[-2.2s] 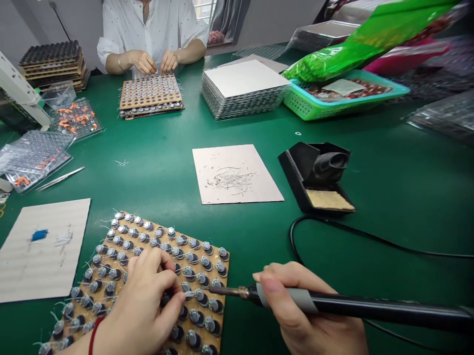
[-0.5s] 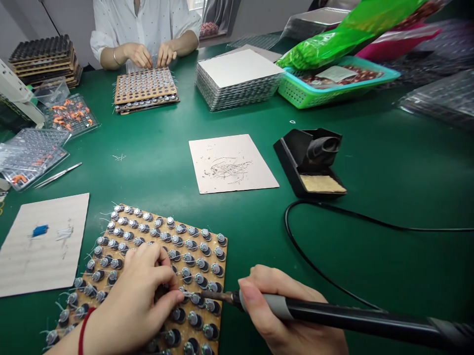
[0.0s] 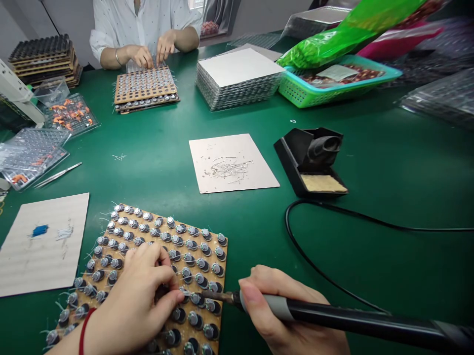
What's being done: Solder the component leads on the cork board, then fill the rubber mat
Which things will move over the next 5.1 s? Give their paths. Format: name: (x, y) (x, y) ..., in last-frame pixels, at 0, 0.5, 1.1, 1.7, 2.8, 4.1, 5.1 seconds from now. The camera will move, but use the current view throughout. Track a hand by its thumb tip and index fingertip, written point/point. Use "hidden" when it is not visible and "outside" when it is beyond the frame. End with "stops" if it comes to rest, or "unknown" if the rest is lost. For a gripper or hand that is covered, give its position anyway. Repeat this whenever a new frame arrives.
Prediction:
black soldering iron with grey grip: (326, 316) (328, 316) (341, 323) (336, 341) (328, 331) (320, 328) outside
small bunch of thin white wire leads: (187, 294) (187, 294) (178, 306) (185, 315) (183, 316) (182, 318) (177, 351)
left hand: (177, 287)/(171, 297) (176, 287)/(171, 297) (170, 301)/(166, 314) (174, 311)/(169, 321) (171, 313)/(169, 326) (169, 313)/(168, 326) (158, 339)/outside
right hand: (240, 284)/(248, 311) (242, 282)/(251, 308) (253, 286)/(261, 312) (234, 297)/(247, 330) (238, 297)/(251, 329) (234, 296)/(250, 331) (256, 330)/outside

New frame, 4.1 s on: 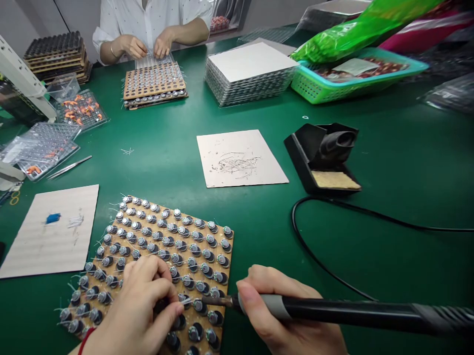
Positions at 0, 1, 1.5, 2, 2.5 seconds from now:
black soldering iron with grey grip: (324, 311) outside outside outside outside
small bunch of thin white wire leads: (187, 303) (181, 331) stops
left hand: (174, 297)/(173, 309) (163, 320)/(166, 335) (164, 318)/(169, 334) (167, 318)/(170, 332) (170, 324)/(170, 333)
right hand: (239, 281)/(254, 313) (260, 312)/(269, 346) (244, 312)/(260, 351) (241, 312)/(260, 352) (240, 313)/(258, 353)

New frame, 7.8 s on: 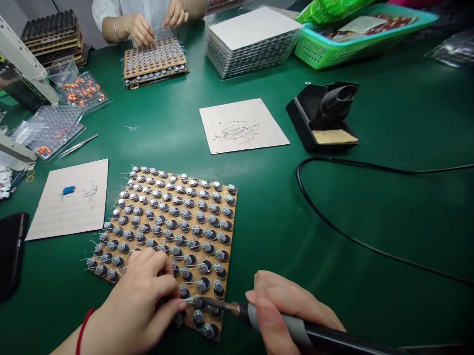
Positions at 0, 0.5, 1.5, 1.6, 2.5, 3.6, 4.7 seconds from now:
black soldering iron with grey grip: (315, 335) (311, 332) (331, 339) (332, 340) (327, 341) outside outside
small bunch of thin white wire leads: (188, 301) (188, 302) (185, 312) (187, 315) (189, 314) (201, 332) (199, 330)
left hand: (178, 294)/(171, 308) (178, 295)/(172, 309) (175, 302)/(172, 315) (176, 305)/(172, 318) (179, 305)/(176, 316) (186, 327)/(184, 341) (186, 323)/(183, 338)

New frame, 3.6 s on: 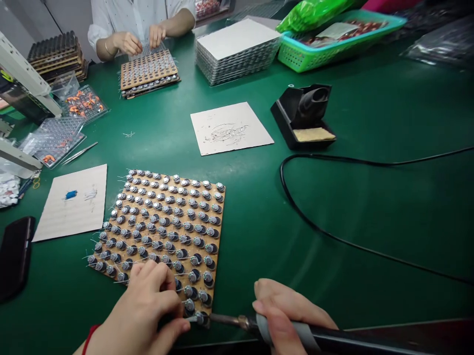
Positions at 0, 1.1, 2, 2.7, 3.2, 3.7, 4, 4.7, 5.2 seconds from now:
black soldering iron with grey grip: (322, 337) (307, 336) (318, 275) (308, 277) (307, 280) (317, 281) (335, 262) (315, 253) (311, 254)
small bunch of thin white wire leads: (192, 319) (190, 318) (194, 300) (194, 298) (194, 297) (194, 298) (192, 291) (199, 278) (200, 278)
left hand: (179, 315)/(177, 327) (179, 311)/(175, 326) (180, 292)/(178, 307) (182, 292)/(179, 306) (181, 291)/(180, 304) (180, 293)/(178, 306) (178, 281)/(177, 295) (184, 273)/(187, 287) (186, 275)/(187, 287)
right hand: (267, 302)/(259, 320) (247, 300)/(249, 324) (247, 260)/(257, 284) (240, 263)/(246, 283) (237, 262)/(246, 285) (247, 262)/(253, 280) (257, 250)/(266, 269) (247, 242)/(253, 261) (243, 243)/(249, 263)

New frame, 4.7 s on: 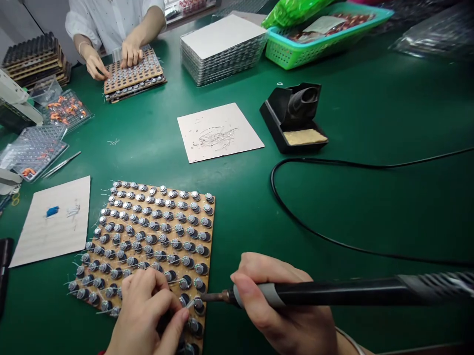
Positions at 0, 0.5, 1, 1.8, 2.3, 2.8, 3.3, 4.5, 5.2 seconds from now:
black soldering iron with grey grip: (311, 293) (306, 294) (305, 295) (312, 265) (306, 265) (313, 264) (314, 264) (309, 289) (282, 296)
small bunch of thin white wire leads: (190, 305) (190, 305) (190, 305) (189, 285) (190, 285) (189, 285) (192, 289) (190, 286) (205, 276)
left hand: (173, 301)/(176, 317) (175, 302)/(177, 317) (174, 302)/(176, 316) (176, 281)/(176, 294) (177, 281)/(177, 295) (174, 282)/(179, 293) (178, 286)/(177, 298) (186, 286)/(182, 303) (211, 278)/(207, 281)
right hand: (236, 272)/(242, 299) (232, 274)/(238, 301) (230, 276)/(236, 302) (231, 254)/(242, 274) (229, 254)/(238, 272) (234, 251)/(243, 271) (234, 251)/(244, 274) (248, 291)/(227, 256) (218, 274)/(228, 252)

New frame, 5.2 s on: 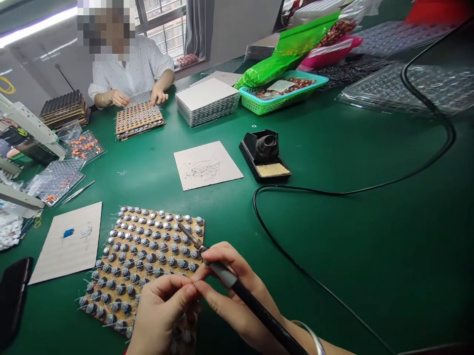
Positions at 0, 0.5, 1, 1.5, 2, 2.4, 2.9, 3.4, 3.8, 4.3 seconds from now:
black soldering iron with grey grip: (244, 295) (248, 295) (246, 297) (263, 287) (257, 273) (266, 271) (260, 274) stops
small bunch of thin white wire leads: (194, 283) (196, 281) (196, 281) (181, 292) (186, 302) stops
left hand: (199, 284)/(199, 291) (197, 282)/(197, 288) (197, 282)/(197, 285) (178, 292)/(178, 303) (172, 301)/(179, 311) stops
right hand: (205, 283)/(206, 261) (204, 280)/(206, 254) (205, 279)/(207, 253) (219, 273)/(205, 255) (212, 262)/(209, 263) (220, 263)/(224, 283) (217, 264)/(226, 290) (213, 263)/(226, 289) (212, 264)/(224, 288) (214, 263)/(228, 289)

